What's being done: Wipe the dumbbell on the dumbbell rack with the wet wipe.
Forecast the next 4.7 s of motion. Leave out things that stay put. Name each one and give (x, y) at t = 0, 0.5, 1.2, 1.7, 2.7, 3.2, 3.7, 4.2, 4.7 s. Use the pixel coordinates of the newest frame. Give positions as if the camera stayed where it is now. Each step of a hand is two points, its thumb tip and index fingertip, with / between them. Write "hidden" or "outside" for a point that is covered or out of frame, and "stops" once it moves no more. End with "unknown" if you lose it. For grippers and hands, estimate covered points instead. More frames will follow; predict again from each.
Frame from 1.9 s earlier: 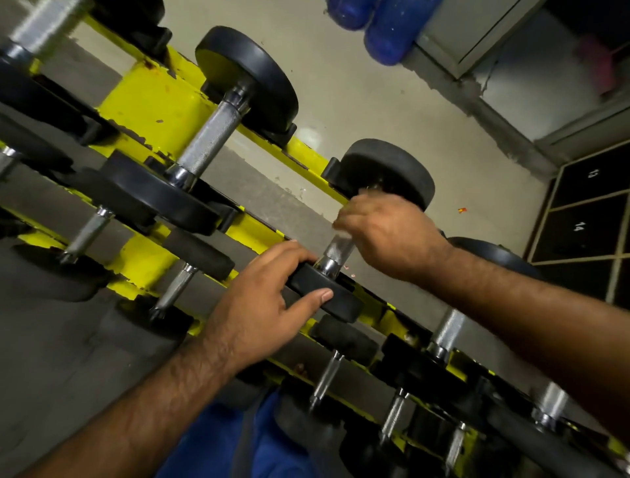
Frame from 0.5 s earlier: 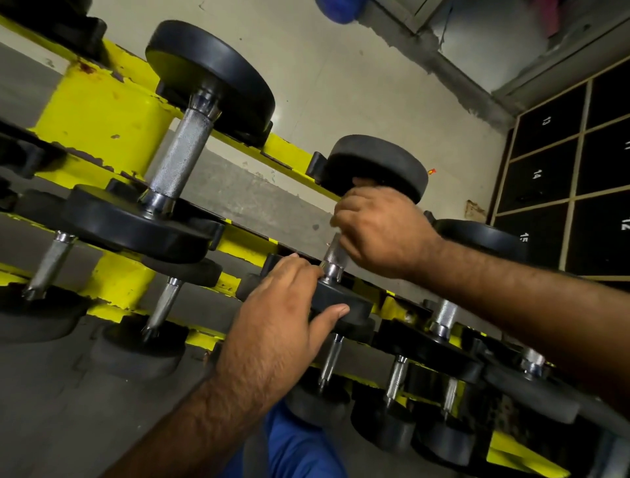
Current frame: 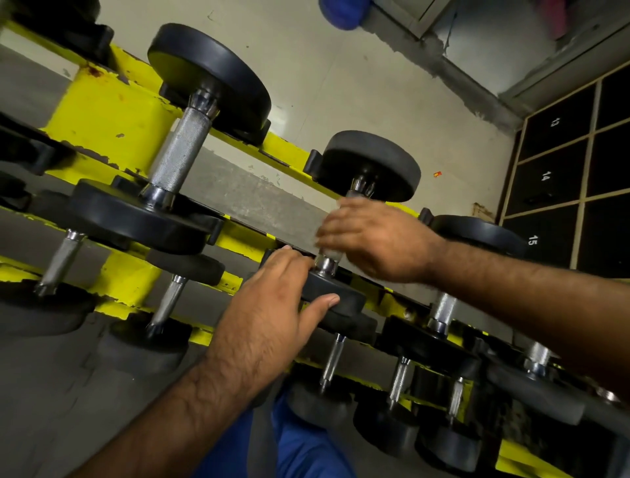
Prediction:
white wet wipe: (330, 252) (350, 252) (381, 251) (485, 345) (499, 285) (481, 283) (459, 282) (448, 283) (451, 276)
left hand: (335, 295)/(314, 268) (338, 295)/(317, 267) (360, 304)/(344, 280) (476, 397)/(469, 355) (484, 376)/(463, 349) (498, 374)/(463, 351) stops
right hand: (344, 241)/(323, 237) (335, 267)/(318, 258) (388, 252)/(372, 244) (500, 357)/(485, 330) (511, 291)/(505, 274) (499, 284)/(485, 273) (469, 292)/(464, 278) (460, 290)/(446, 276) (472, 277)/(456, 264)

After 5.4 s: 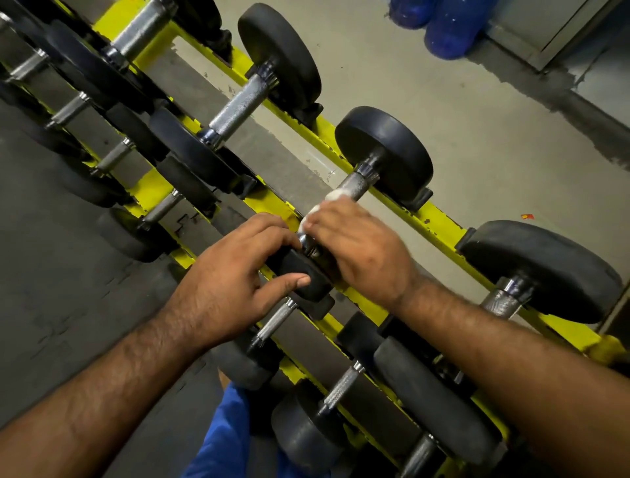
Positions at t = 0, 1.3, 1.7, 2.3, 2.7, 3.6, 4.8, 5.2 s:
white wet wipe: (320, 208) (315, 213) (336, 195) (347, 186) (348, 195) (349, 187) hidden hidden
left hand: (309, 276)/(301, 247) (309, 276)/(301, 244) (319, 287)/(305, 256) (289, 252)/(295, 232) (298, 261)/(296, 238) (301, 262)/(295, 245) (303, 268)/(302, 241) (303, 269)/(301, 241)
right hand: (327, 232)/(309, 220) (336, 224)/(317, 213) (358, 206)/(338, 193) (349, 217)/(334, 204) (370, 214)/(349, 199) (331, 230)/(335, 219) (314, 239)/(318, 239) (322, 214)/(350, 223)

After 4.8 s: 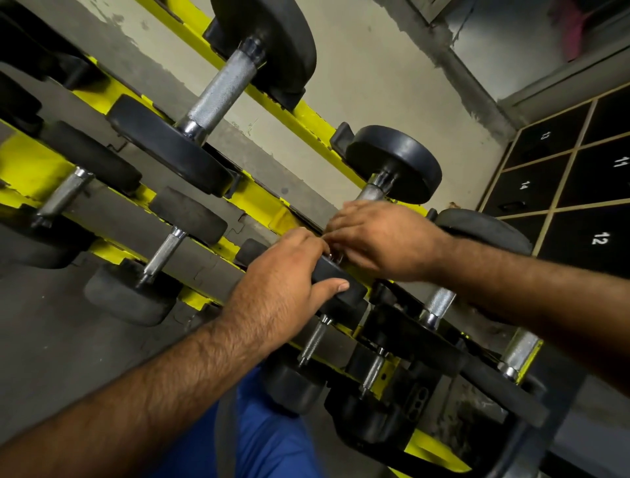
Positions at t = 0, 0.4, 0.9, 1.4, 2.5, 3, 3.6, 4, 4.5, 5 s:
white wet wipe: hidden hidden (360, 186) (345, 209) (349, 209) (363, 179) (355, 193) (357, 182) (344, 214) (348, 211)
small glossy black dumbbell: (357, 220) (359, 217) (358, 217) (357, 222) (353, 216) (355, 207) (365, 216) (369, 214) (370, 219) (371, 224)
left hand: (350, 280)/(331, 249) (350, 281)/(329, 249) (351, 280)/(332, 248) (348, 277)/(327, 252) (311, 282)/(305, 242) (304, 260)/(312, 235) (357, 272)/(324, 259) (350, 269)/(327, 255) (349, 270)/(331, 252) (351, 271)/(333, 254)
right hand: (339, 245)/(330, 239) (340, 220)/(355, 220) (352, 228)/(344, 217) (364, 230)/(343, 211) (373, 209)/(347, 205) (369, 212)/(345, 195) (366, 224)/(347, 198) (378, 204)/(360, 177) (362, 237)/(337, 218) (362, 235)/(339, 215)

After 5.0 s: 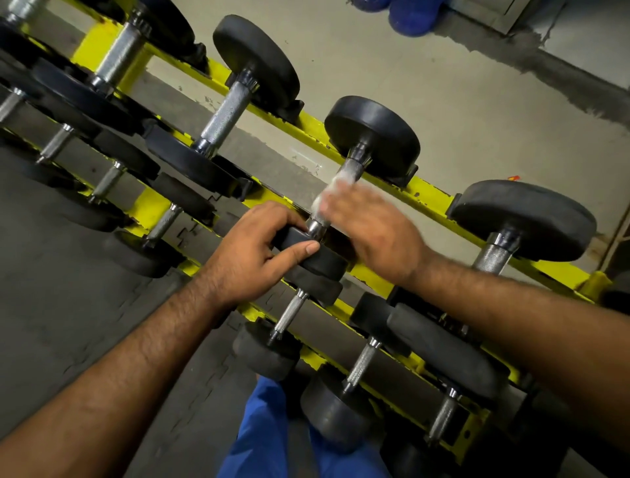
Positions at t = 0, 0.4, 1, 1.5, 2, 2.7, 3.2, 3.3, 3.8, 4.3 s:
white wet wipe: (329, 193) (329, 194) (338, 172) (349, 160) (347, 156) (327, 188) (312, 211) (331, 183) (328, 185) (316, 206)
left hand: (315, 242)/(306, 231) (325, 249)/(308, 232) (297, 237)/(301, 223) (311, 245)/(302, 232) (312, 250)/(301, 232) (317, 256)/(301, 234) (315, 249)/(304, 227) (314, 247)/(304, 227) (304, 243)/(298, 228) (301, 239)/(295, 224)
right hand: (346, 216)/(323, 199) (347, 212)/(325, 199) (356, 191)/(340, 181) (346, 201)/(340, 189) (344, 184)/(338, 184) (333, 196)/(336, 202) (325, 208)/(319, 215) (344, 188)/(335, 190) (345, 204)/(327, 193) (339, 201)/(316, 198)

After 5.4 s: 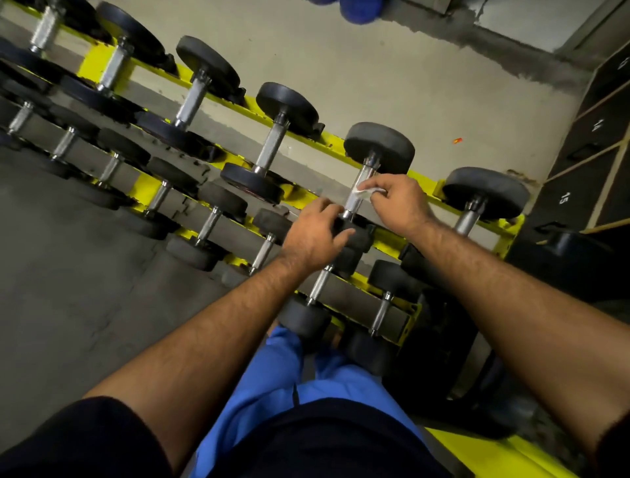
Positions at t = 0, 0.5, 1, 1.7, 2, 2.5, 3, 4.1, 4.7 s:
white wet wipe: (369, 192) (358, 169) (354, 180) (351, 183) (347, 192) (345, 198) (361, 173) (358, 173) (352, 183)
right hand: (376, 194)/(358, 187) (378, 177)/(362, 165) (376, 188)/(357, 174) (364, 200)/(344, 190) (362, 207)/(342, 199) (359, 212)/(343, 203) (380, 188)/(360, 170) (378, 193)/(356, 172) (363, 205)/(348, 199)

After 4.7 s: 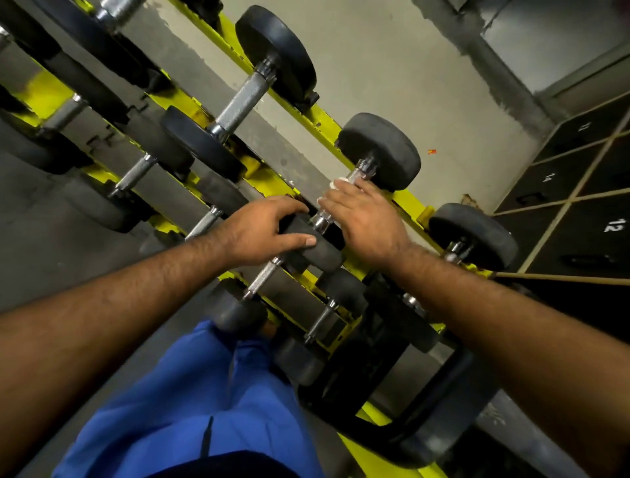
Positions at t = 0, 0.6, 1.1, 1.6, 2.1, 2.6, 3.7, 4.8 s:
left hand: (317, 242)/(306, 212) (324, 240)/(311, 216) (324, 239)/(312, 212) (324, 237)/(310, 211) (323, 237)/(311, 210) (319, 243)/(306, 218) (286, 238)/(303, 217) (332, 259)/(315, 230)
right hand: (345, 218)/(327, 202) (348, 200)/(339, 192) (338, 207)/(330, 206) (340, 206)/(331, 195) (340, 205)/(330, 200) (329, 229)/(316, 222) (365, 207)/(349, 183) (346, 213)/(330, 196)

